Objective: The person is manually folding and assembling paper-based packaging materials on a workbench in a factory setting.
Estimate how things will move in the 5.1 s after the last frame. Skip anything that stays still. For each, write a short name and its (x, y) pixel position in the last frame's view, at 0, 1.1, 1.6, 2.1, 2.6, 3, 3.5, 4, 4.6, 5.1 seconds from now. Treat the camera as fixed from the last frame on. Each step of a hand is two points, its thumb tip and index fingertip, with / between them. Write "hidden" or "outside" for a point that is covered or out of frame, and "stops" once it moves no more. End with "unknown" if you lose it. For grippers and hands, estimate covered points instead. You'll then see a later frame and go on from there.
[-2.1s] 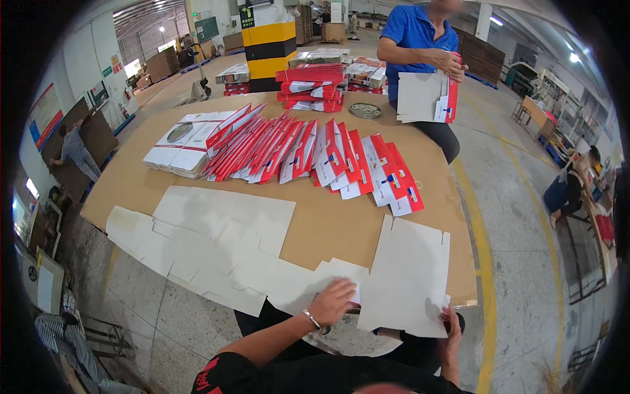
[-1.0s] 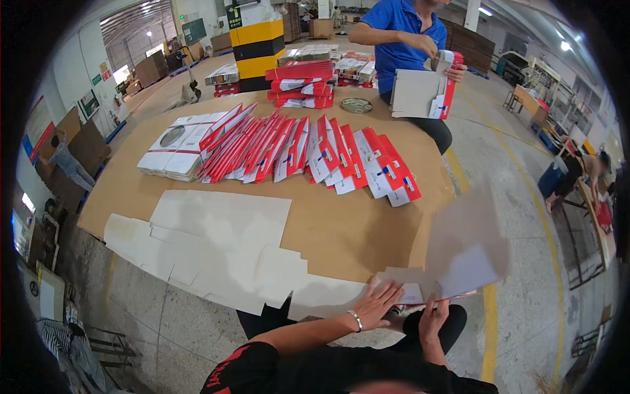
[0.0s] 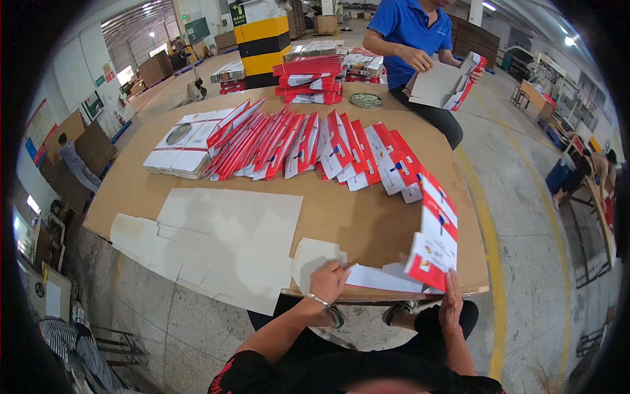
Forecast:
red and white carton blank: (421, 251) (415, 261) (427, 258) (430, 256) (422, 259) (419, 256) (438, 254) (437, 187) (434, 175) (434, 175)
red and white carton blank: (217, 241) (217, 241) (217, 241) (217, 241) (217, 241) (217, 241) (217, 241) (216, 246) (306, 257) (395, 279)
left hand: (348, 276)/(345, 270) (338, 259)/(332, 254) (357, 281)/(375, 260) unknown
right hand: (446, 291)/(447, 274) (405, 306)/(405, 285) (410, 289)/(407, 271) (410, 296)/(404, 277) (406, 302)/(405, 287) (410, 300)/(410, 284) (443, 313)/(445, 307) (459, 203)/(460, 198) (347, 307)/(338, 299) (449, 320)/(450, 313)

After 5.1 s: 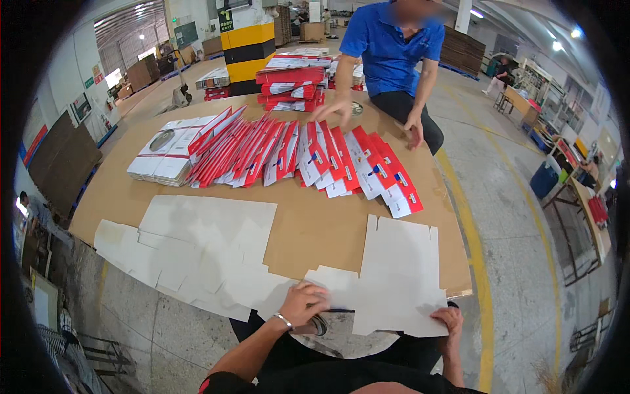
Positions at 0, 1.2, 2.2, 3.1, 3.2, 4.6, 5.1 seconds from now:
red and white carton blank: (374, 286) (401, 284) (390, 257) (392, 266) (392, 265) (397, 266) (401, 261)
left hand: (320, 308)/(324, 298) (382, 325)/(398, 295) (318, 299)/(322, 292) (291, 291)/(292, 264) (290, 290)/(288, 261) (342, 294)/(352, 271) (353, 294)/(352, 268)
right hand: (431, 325)/(432, 319) (395, 311)/(390, 309) (430, 290)/(430, 275) (378, 312)/(383, 288) (378, 312)/(383, 288) (380, 306)/(379, 287) (384, 304)/(383, 287)

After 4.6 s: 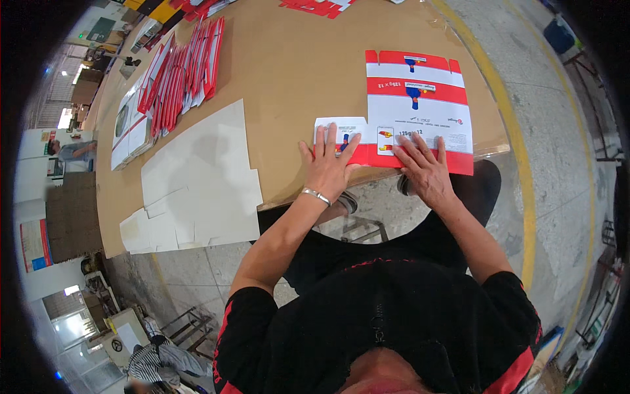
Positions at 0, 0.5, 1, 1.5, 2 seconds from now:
red and white carton blank: (408, 118) (412, 111) (416, 111) (391, 39) (267, 16)
left hand: (355, 166)/(357, 136) (368, 162)/(357, 132) (384, 129)/(365, 107) (290, 212)/(257, 193) (236, 213)/(234, 202)
right hand: (403, 170)/(395, 148) (407, 167)/(401, 147) (411, 199)/(408, 189) (439, 82)/(435, 77) (293, 150)/(276, 119)

